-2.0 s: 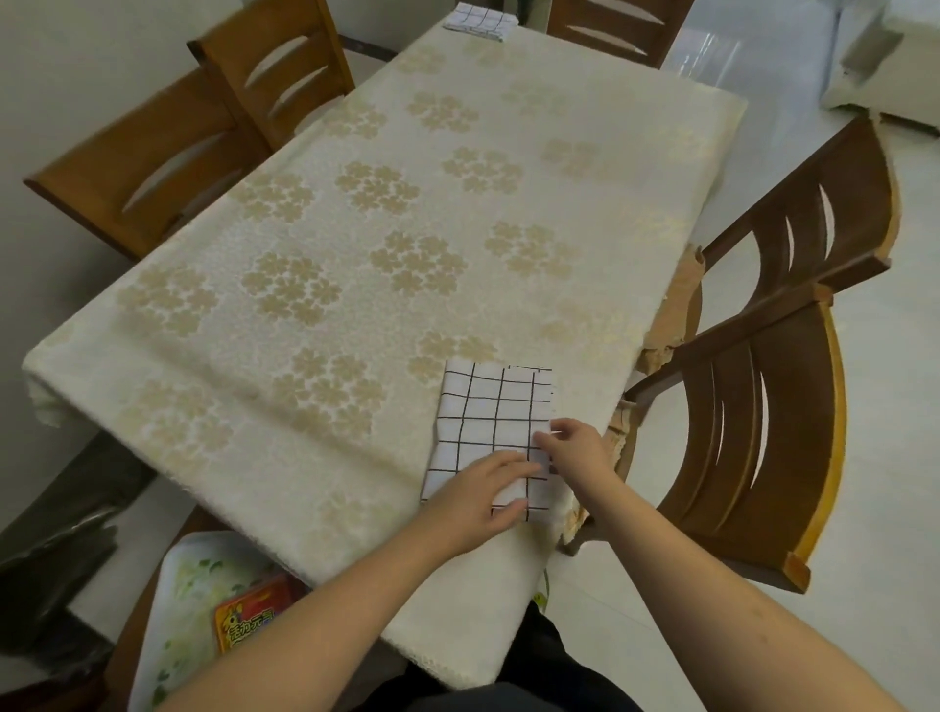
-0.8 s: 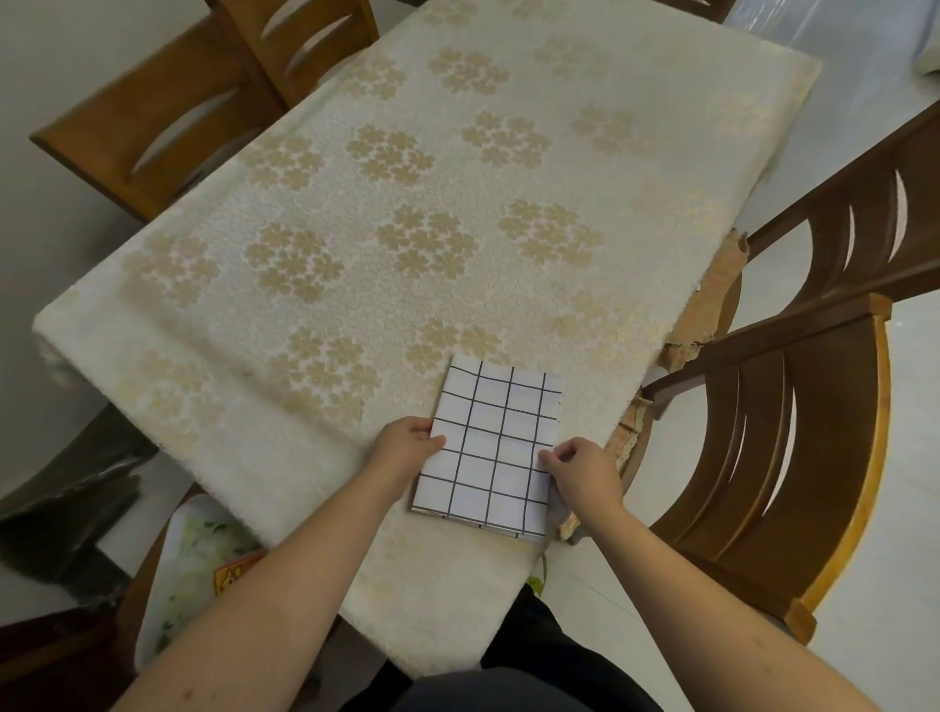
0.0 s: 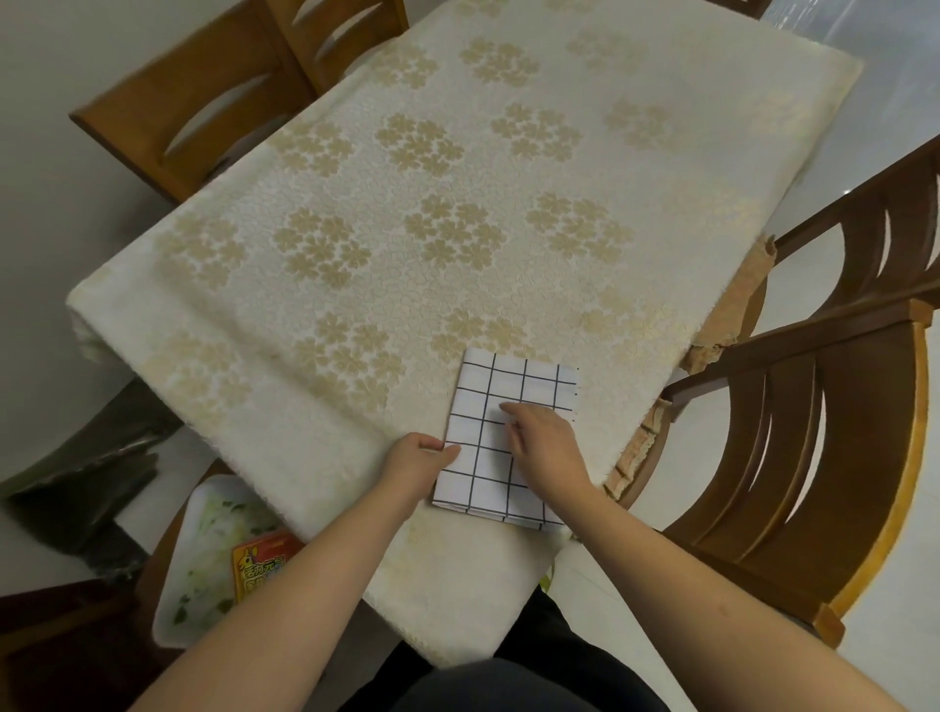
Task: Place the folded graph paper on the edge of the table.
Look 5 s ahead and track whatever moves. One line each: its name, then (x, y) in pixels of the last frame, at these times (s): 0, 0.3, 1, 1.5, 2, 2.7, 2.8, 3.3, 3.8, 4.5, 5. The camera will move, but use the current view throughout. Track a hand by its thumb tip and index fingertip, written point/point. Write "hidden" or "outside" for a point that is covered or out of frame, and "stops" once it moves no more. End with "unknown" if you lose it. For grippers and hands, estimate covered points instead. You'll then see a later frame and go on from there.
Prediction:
folded white grid-patterned paper: (507, 436) (508, 437) (509, 437) (506, 445) (488, 474) (489, 476) (483, 476) (469, 456) (462, 469) (543, 553) outside
left hand: (460, 446)/(443, 445) (450, 474)/(441, 473) (456, 413)/(453, 414) (448, 426)/(459, 419) (441, 419)/(454, 427) (452, 437)/(458, 436) (446, 433)/(435, 448) (426, 424)/(424, 429) (412, 468)/(409, 455) (484, 492)/(488, 501) outside
right hand: (511, 428)/(503, 407) (478, 430)/(467, 394) (588, 429)/(593, 416) (567, 441)/(583, 421) (574, 429)/(560, 418) (493, 441)/(504, 437) (510, 448)/(521, 443) (517, 470)/(529, 478) (516, 489)/(527, 476) (601, 592)/(598, 589) outside

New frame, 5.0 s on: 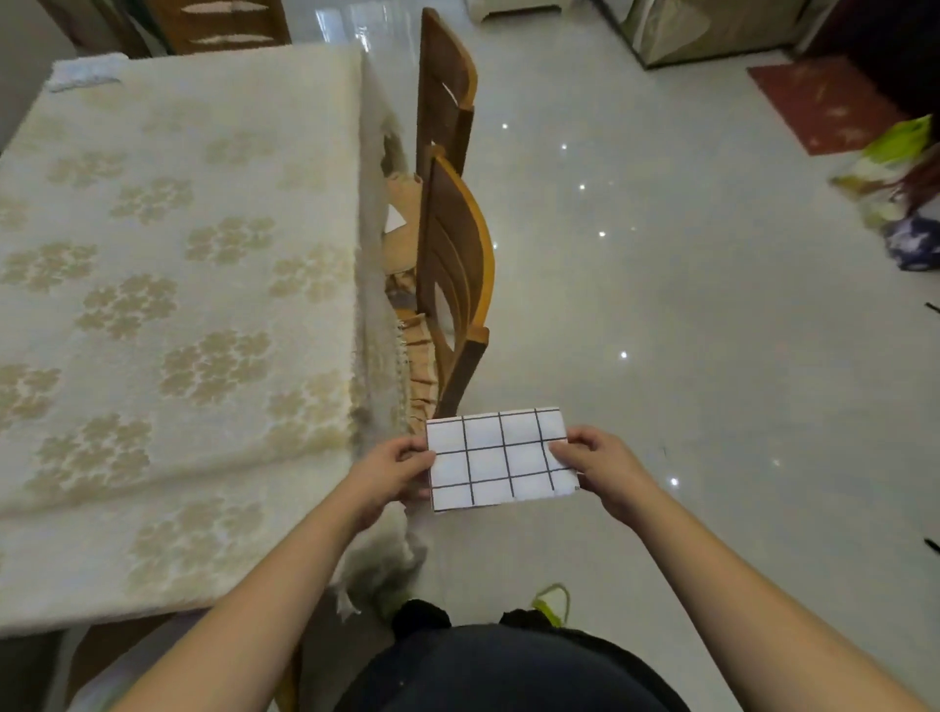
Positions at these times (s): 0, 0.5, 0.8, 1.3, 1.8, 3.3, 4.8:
folded white grid-patterned paper: (499, 458) (655, 413) (660, 349) (633, 222) (638, 129) outside outside
left hand: (433, 458)/(438, 460) (596, 391)/(593, 391) (605, 330)/(600, 325) (581, 207)/(580, 211) (601, 112)/(596, 125) outside outside
right hand: (552, 448)/(548, 446) (711, 418)/(704, 414) (718, 353)/(708, 351) (683, 218)/(677, 223) (678, 125)/(673, 126) outside outside

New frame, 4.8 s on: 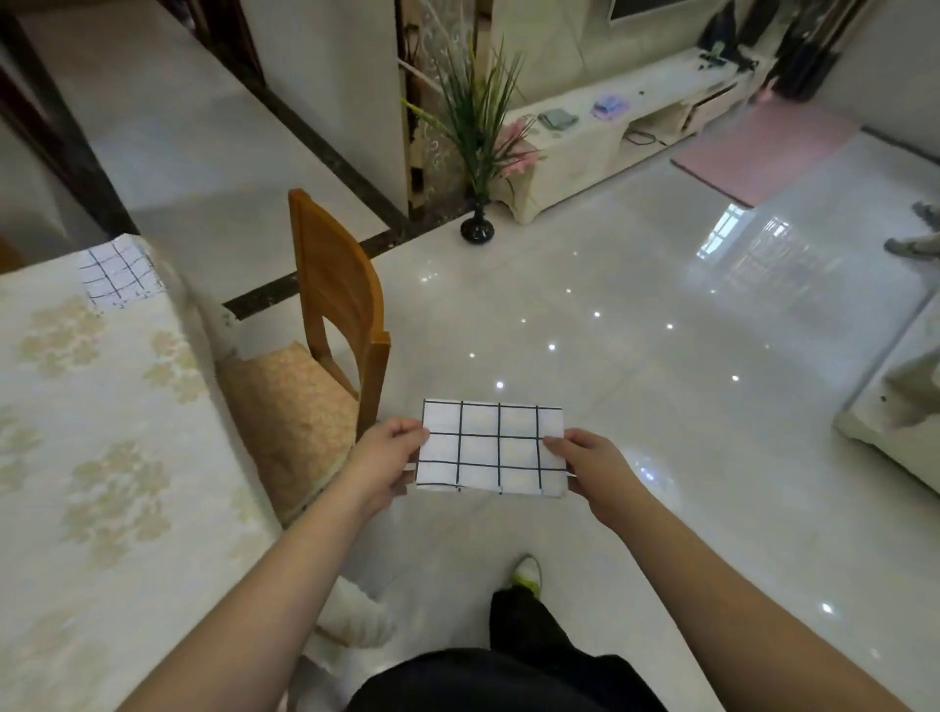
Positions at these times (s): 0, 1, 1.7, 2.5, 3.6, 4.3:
folded white grid-patterned paper: (491, 446) (460, 224) (366, 151) (240, 148) (108, 264) (104, 257)
left hand: (427, 430)/(432, 430) (418, 224)/(419, 223) (328, 152)/(329, 162) (216, 167)/(220, 164) (118, 290)/(121, 301) (104, 275)/(75, 284)
right hand: (546, 440)/(541, 445) (493, 215)/(491, 217) (387, 132)/(384, 137) (246, 129)/(243, 131) (78, 237)/(75, 244) (66, 246)/(50, 257)

